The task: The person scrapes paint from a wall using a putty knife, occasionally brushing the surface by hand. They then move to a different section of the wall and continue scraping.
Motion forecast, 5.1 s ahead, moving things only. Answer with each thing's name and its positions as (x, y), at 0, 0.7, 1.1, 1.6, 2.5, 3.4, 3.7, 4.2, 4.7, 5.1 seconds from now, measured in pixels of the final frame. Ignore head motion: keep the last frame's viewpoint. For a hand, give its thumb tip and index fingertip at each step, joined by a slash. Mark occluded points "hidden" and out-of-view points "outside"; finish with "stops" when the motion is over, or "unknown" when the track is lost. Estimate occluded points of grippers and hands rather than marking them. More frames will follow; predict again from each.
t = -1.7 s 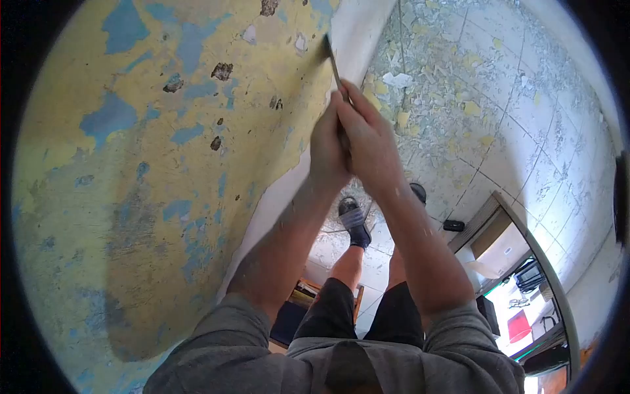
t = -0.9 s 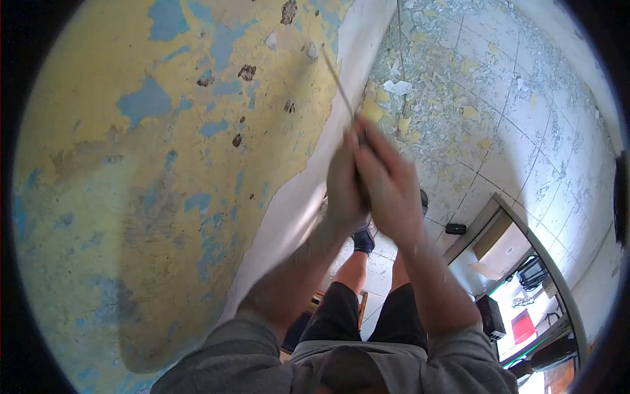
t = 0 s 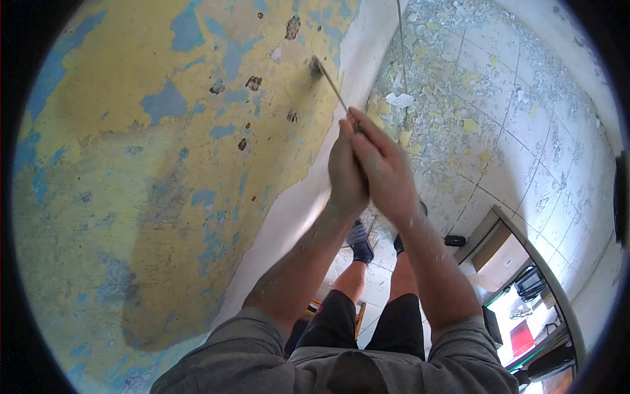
metal putty knife: (345, 108) (353, 74) (384, 155) (404, 230) (320, 204) (339, 131) (311, 190) (320, 179) (393, 116) (357, 135)
left hand: (337, 128)/(366, 121) (332, 98)/(345, 93) unknown
right hand: (356, 142)/(351, 119) (359, 102)/(354, 82) unknown

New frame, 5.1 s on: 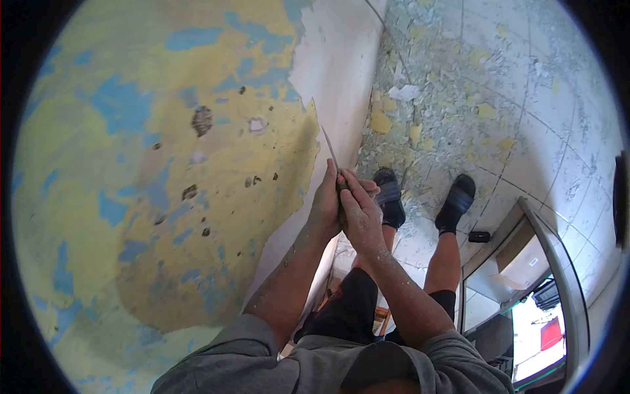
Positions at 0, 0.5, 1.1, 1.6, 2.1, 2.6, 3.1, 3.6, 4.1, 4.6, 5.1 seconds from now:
metal putty knife: (337, 168) (336, 134) (327, 155) (336, 157) (344, 144) (337, 129) (347, 118) (349, 140) (350, 166) (347, 157) (333, 121)
left hand: (326, 164)/(355, 177) (326, 142)/(350, 159) (326, 159)/(354, 174) (332, 160)/(359, 176) (341, 146)/(368, 162) (335, 140)/(357, 147) (344, 128)/(361, 135) (347, 145)/(366, 149) (344, 160)/(363, 158) (344, 157)/(364, 159) (331, 126)/(353, 126)
right hand: (346, 193)/(345, 176) (344, 167)/(343, 153) (349, 186)/(343, 174) (355, 185)/(349, 175) (355, 170)/(350, 162) (347, 158)/(344, 146) (353, 143)/(348, 136) (361, 158)/(357, 148) (361, 178)/(356, 164) (359, 172)/(355, 154) (349, 141)/(344, 128)

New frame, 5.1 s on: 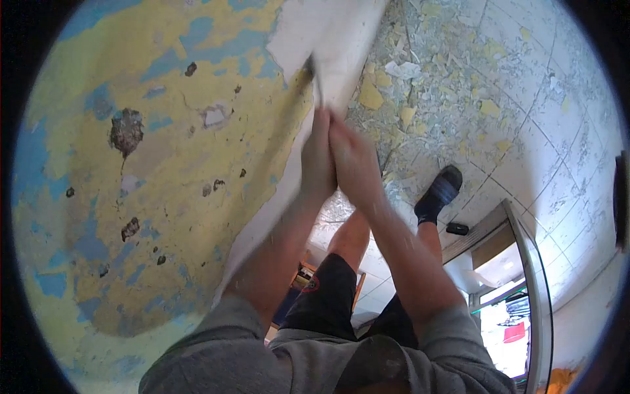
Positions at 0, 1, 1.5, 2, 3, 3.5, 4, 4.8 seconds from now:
metal putty knife: (322, 102) (324, 76) (340, 99) (346, 138) (326, 154) (311, 87) (332, 42) (325, 42)
left hand: (319, 109)/(346, 109) (305, 99)/(340, 106) (330, 109)/(360, 118) (339, 129)/(360, 136) (308, 148)/(357, 160) (301, 104)/(345, 107) (315, 68)/(351, 78) (314, 55)/(351, 70)
right hand: (340, 134)/(335, 112) (330, 125)/(330, 97) (352, 132)/(348, 109) (355, 151)/(351, 130) (340, 180)/(336, 144) (333, 127)/(328, 99) (340, 93)/(335, 68) (336, 76)/(333, 56)

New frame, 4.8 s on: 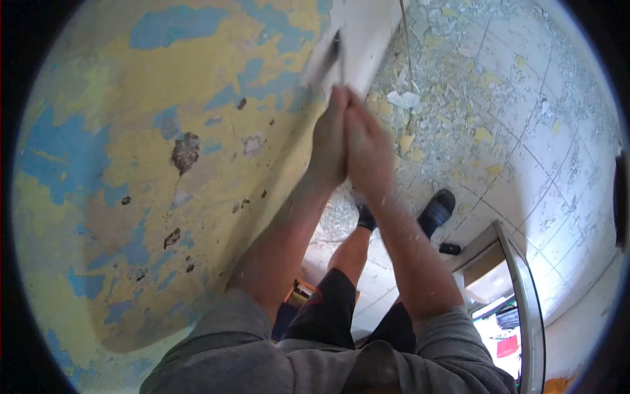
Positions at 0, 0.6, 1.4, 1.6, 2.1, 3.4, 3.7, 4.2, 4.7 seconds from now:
metal putty knife: (344, 83) (366, 80) (353, 150) (343, 120) (352, 108) (353, 138) (364, 66) (370, 147) (358, 169)
left hand: (333, 94)/(363, 108) (361, 90)/(391, 113) (349, 151)/(368, 160) (343, 135)/(361, 147) (352, 120)/(368, 135) (352, 145)/(371, 150) (357, 85)/(376, 97) (374, 152)/(390, 157) (356, 174)/(377, 180)
right hand: (352, 116)/(349, 96) (381, 123)/(376, 98) (365, 173)/(356, 157) (356, 150)/(349, 138) (360, 138)/(354, 126) (368, 165)/(364, 143) (369, 108)/(362, 93) (388, 171)/(377, 153) (371, 198)/(367, 169)

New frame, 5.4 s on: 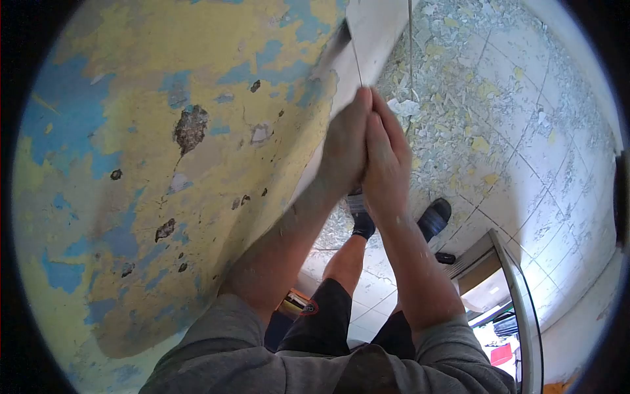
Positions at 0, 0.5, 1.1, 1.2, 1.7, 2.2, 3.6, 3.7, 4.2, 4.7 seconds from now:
metal putty knife: (361, 84) (360, 157) (351, 106) (367, 99) (372, 87) (360, 172) (364, 97) (370, 101) (365, 119) (374, 83)
left hand: (356, 99)/(375, 111) (359, 153)/(374, 160) (349, 120)/(372, 132) (363, 115)/(383, 132) (370, 91)/(391, 108) (358, 166)/(374, 180) (361, 109)/(378, 123) (364, 107)/(384, 122) (360, 123)/(381, 141) (370, 94)/(387, 113)
right hand: (367, 132)/(364, 108) (372, 189)/(370, 160) (367, 148)/(360, 126) (378, 145)/(371, 122) (389, 116)/(382, 97) (375, 191)/(366, 171) (374, 126)/(366, 116) (383, 125)/(373, 113) (380, 148)/(367, 130) (387, 117)/(378, 96)

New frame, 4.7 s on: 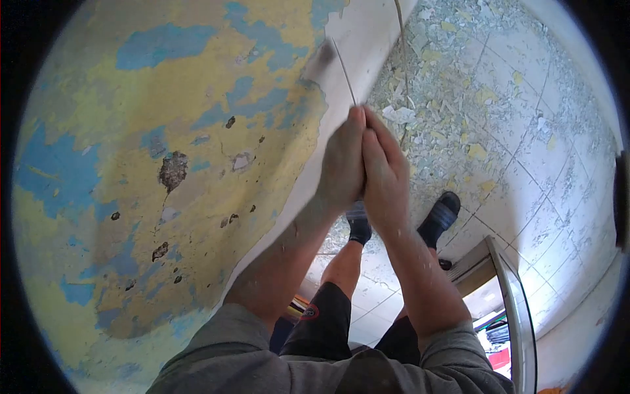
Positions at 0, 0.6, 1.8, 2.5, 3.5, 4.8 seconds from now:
metal putty knife: (355, 103) (329, 160) (357, 128) (383, 52) (356, 90) (364, 144)
left hand: (350, 115)/(370, 132) (326, 156)/(357, 161) (354, 108)/(381, 120) (378, 56)/(403, 79) (349, 109)/(370, 125) (360, 136)/(378, 146)
right hand: (366, 140)/(361, 116) (348, 182)/(341, 150) (379, 145)/(370, 117) (404, 89)/(390, 71) (362, 128)/(356, 113) (378, 160)/(372, 139)

